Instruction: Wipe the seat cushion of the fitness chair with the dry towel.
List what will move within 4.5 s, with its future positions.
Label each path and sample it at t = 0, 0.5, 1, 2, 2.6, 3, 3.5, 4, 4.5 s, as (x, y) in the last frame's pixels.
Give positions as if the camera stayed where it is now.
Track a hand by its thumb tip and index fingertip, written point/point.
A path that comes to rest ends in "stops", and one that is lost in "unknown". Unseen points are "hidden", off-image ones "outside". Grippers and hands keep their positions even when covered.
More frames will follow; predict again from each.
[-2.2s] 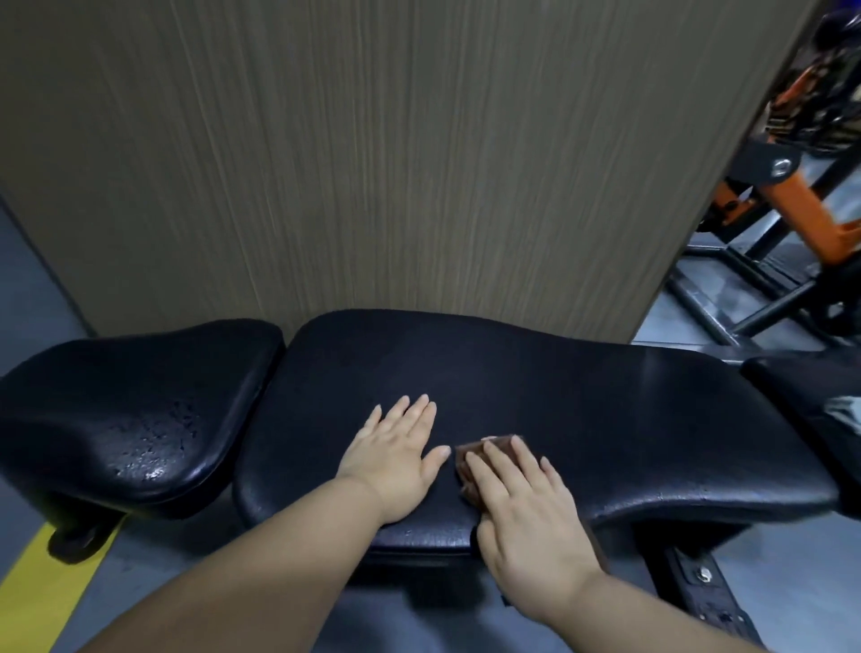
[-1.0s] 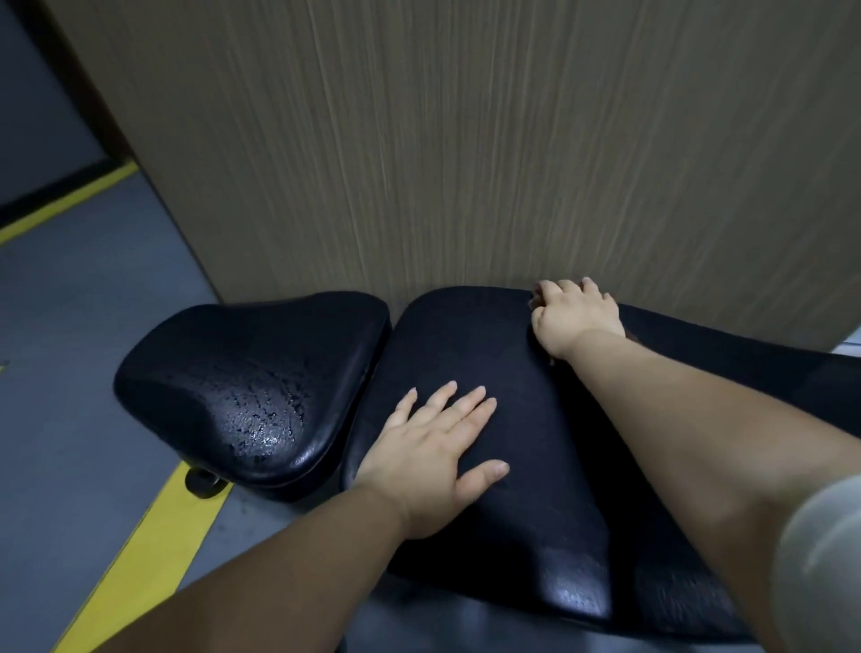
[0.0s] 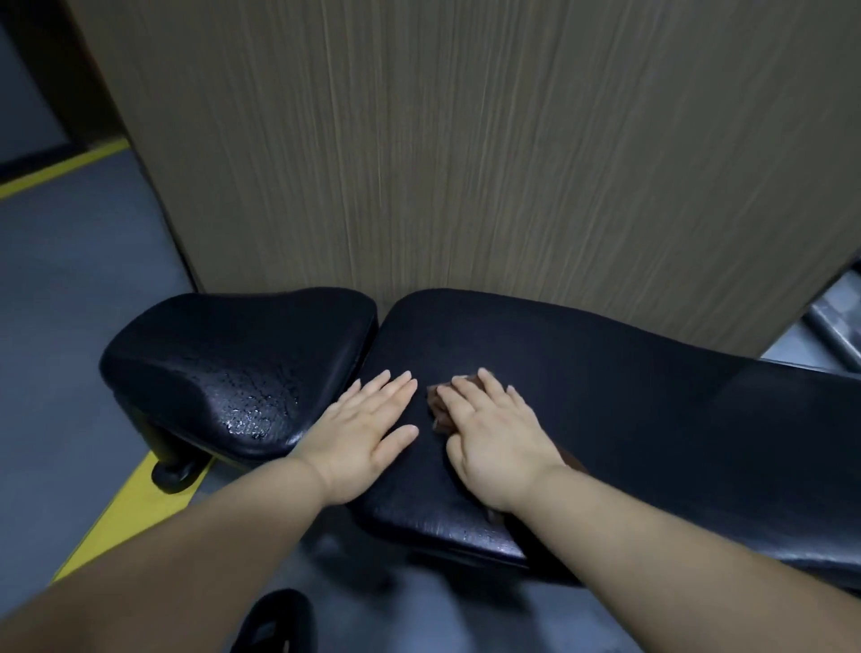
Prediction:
brown towel: (471, 420) (442, 312) (425, 369) (404, 396) (395, 389) (383, 394) (356, 357) (316, 370) (358, 299)
left hand: (408, 429)/(416, 373) (411, 419)/(407, 365) (393, 410)/(380, 355) (341, 472)/(349, 398) (339, 474)/(337, 420) (313, 503)/(328, 435) (262, 504)/(301, 444) (279, 493)/(304, 435) (275, 496)/(305, 435)
right hand: (452, 427)/(439, 375) (433, 311)/(430, 288) (405, 382)/(387, 341) (386, 404)/(373, 368) (376, 406)/(371, 365) (367, 409)/(354, 373) (345, 364)/(329, 336) (322, 386)/(300, 362) (359, 299)/(345, 289)

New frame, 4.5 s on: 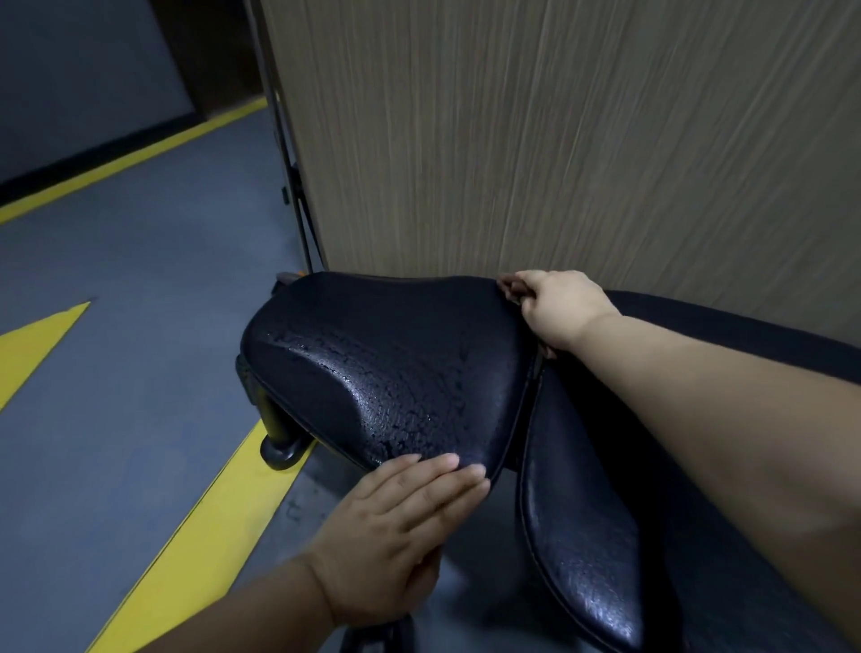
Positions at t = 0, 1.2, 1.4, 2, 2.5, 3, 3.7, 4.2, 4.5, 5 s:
brown towel: (525, 296) (546, 477) (445, 441) (434, 436) (454, 311) (432, 392) (448, 299) (441, 314) (402, 387) (372, 348)
left hand: (437, 543)/(481, 475) (551, 497)/(557, 436) (449, 451)/(450, 398) (456, 459)/(454, 395) (485, 316)/(478, 275) (452, 412)/(443, 340) (472, 300)/(458, 265) (465, 316)/(455, 277) (415, 391)/(407, 336) (389, 350)/(377, 308)
right hand: (530, 297)/(506, 281) (593, 410)/(559, 401) (553, 413)/(511, 394) (534, 397)/(516, 345) (520, 392)/(513, 341) (528, 392)/(518, 340) (504, 391)/(513, 341) (508, 391)/(518, 341) (505, 397)/(515, 348) (438, 385)/(444, 332)

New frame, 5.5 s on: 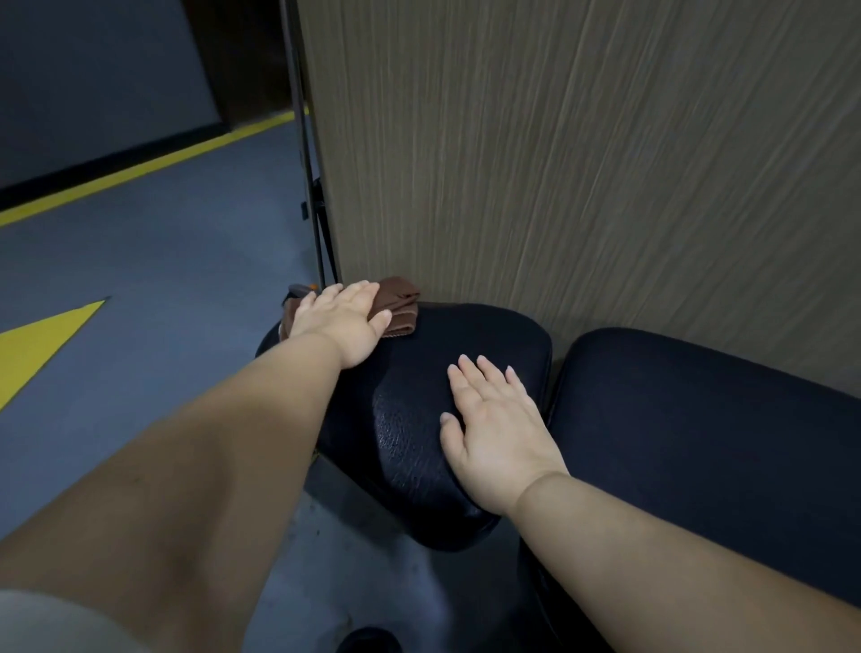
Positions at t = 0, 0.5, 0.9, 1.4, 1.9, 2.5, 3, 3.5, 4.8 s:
brown towel: (366, 310) (342, 378) (332, 337) (336, 296) (337, 385) (366, 298) (372, 353) (382, 351) (430, 374)
left hand: (386, 307)/(373, 278) (351, 387)/(346, 339) (347, 338)/(339, 302) (342, 296)/(327, 278) (350, 396)/(331, 348) (391, 292)/(373, 270) (387, 358)/(382, 319) (400, 353)/(394, 313) (447, 380)/(449, 336)
right hand: (450, 410)/(451, 356) (447, 408)/(453, 358) (444, 412)/(448, 356) (451, 413)/(450, 355) (444, 410)/(450, 355) (447, 408)/(448, 351) (453, 407)/(453, 355) (435, 407)/(462, 345) (459, 388)/(468, 337)

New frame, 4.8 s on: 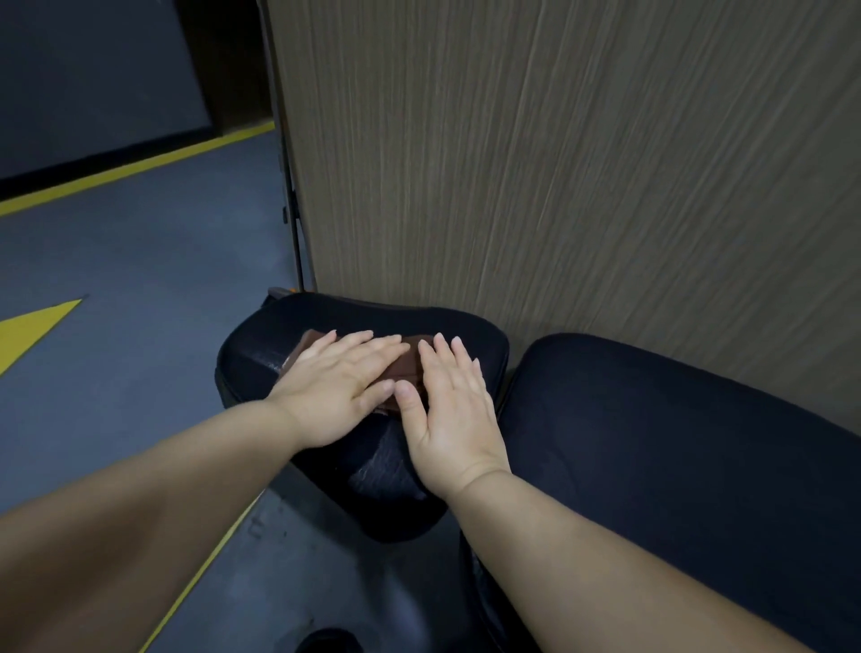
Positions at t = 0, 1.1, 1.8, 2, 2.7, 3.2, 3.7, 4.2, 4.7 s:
brown towel: (383, 370) (388, 401) (393, 400) (432, 343) (416, 386) (524, 399) (472, 472) (485, 422) (495, 360)
left hand: (400, 376)/(407, 336) (322, 327)/(345, 318) (364, 332)/(377, 313) (362, 332)/(377, 315) (359, 331)/(375, 317) (367, 331)/(377, 316) (371, 335)/(376, 316) stops
right hand: (404, 382)/(422, 336) (401, 420)/(397, 377) (396, 422)/(396, 365) (439, 351)/(439, 311) (402, 433)/(424, 402) (524, 367)/(541, 341) (456, 428)/(498, 417) (492, 377)/(502, 370) (508, 326)/(517, 317)

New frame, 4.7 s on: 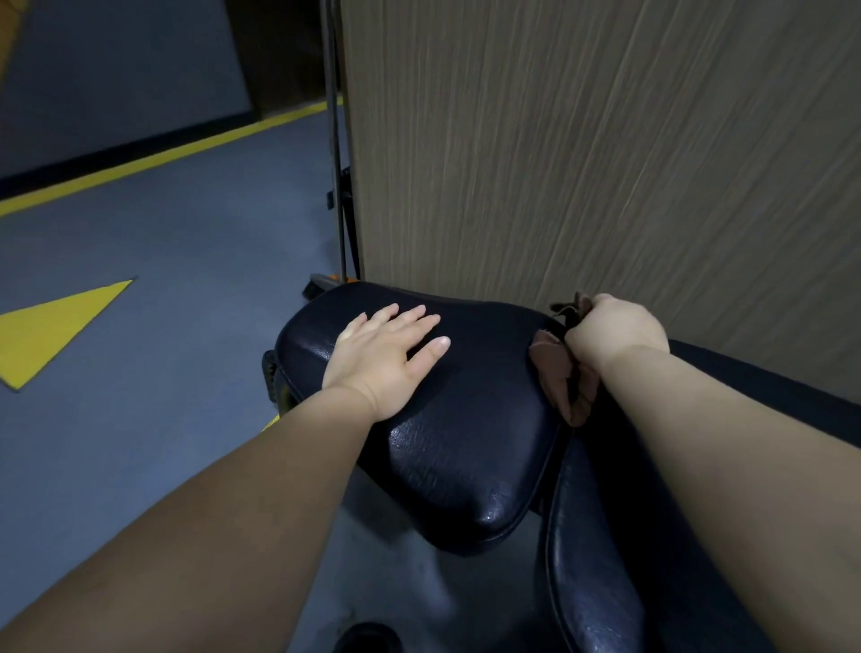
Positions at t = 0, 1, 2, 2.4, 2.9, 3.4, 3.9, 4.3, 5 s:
brown towel: (565, 364) (572, 356) (483, 289) (381, 276) (405, 279) (446, 279) (317, 289) (324, 297) (295, 345)
left hand: (439, 337)/(437, 313) (452, 344)/(443, 311) (414, 341)/(409, 305) (409, 346)/(405, 312) (410, 347)/(405, 311) (403, 348)/(401, 306) (337, 322)/(332, 305) (305, 277)/(312, 261) (275, 350)/(261, 327)
right hand: (583, 328)/(592, 318) (584, 314)/(583, 312) (498, 294)/(494, 283) (392, 278)/(390, 260) (414, 280)/(413, 268) (460, 290)/(453, 276) (339, 291)/(318, 275) (356, 314)/(333, 260) (345, 334)/(367, 294)

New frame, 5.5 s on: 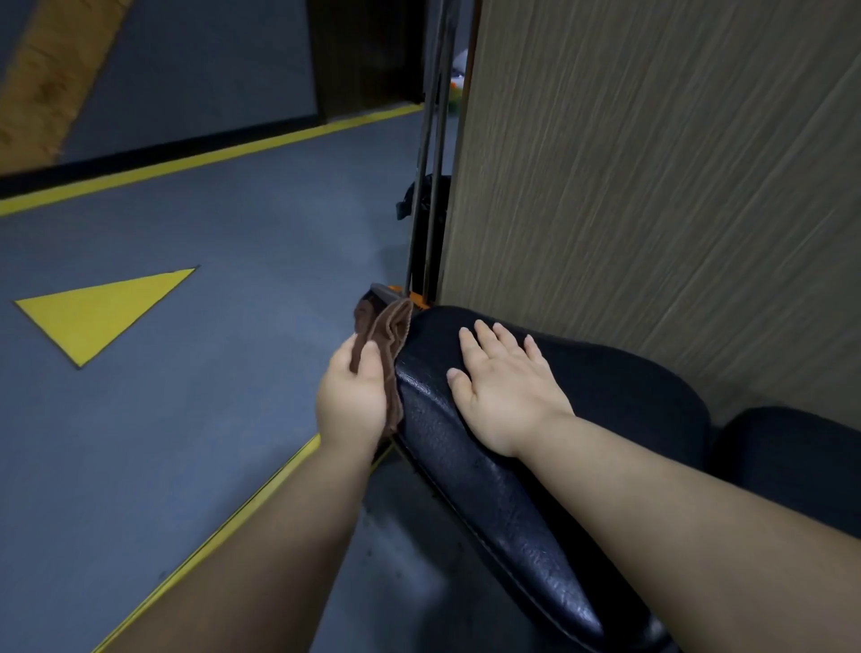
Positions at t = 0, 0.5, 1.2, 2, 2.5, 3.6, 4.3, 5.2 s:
brown towel: (382, 353) (380, 406) (394, 433) (399, 444) (375, 400) (454, 522) (455, 461) (499, 522)
left hand: (369, 340)/(365, 332) (396, 403)/(354, 380) (410, 452)/(364, 427) (424, 464)/(381, 433) (395, 412)/(342, 396) (377, 501)/(428, 466) (401, 360)/(429, 333) (453, 387)/(462, 352)
right hand: (454, 364)/(465, 323) (451, 362)/(462, 321) (453, 362)/(464, 321) (453, 362)/(464, 321) (455, 361)/(465, 321) (454, 574)/(448, 497) (412, 483)/(423, 387) outside/(503, 493)

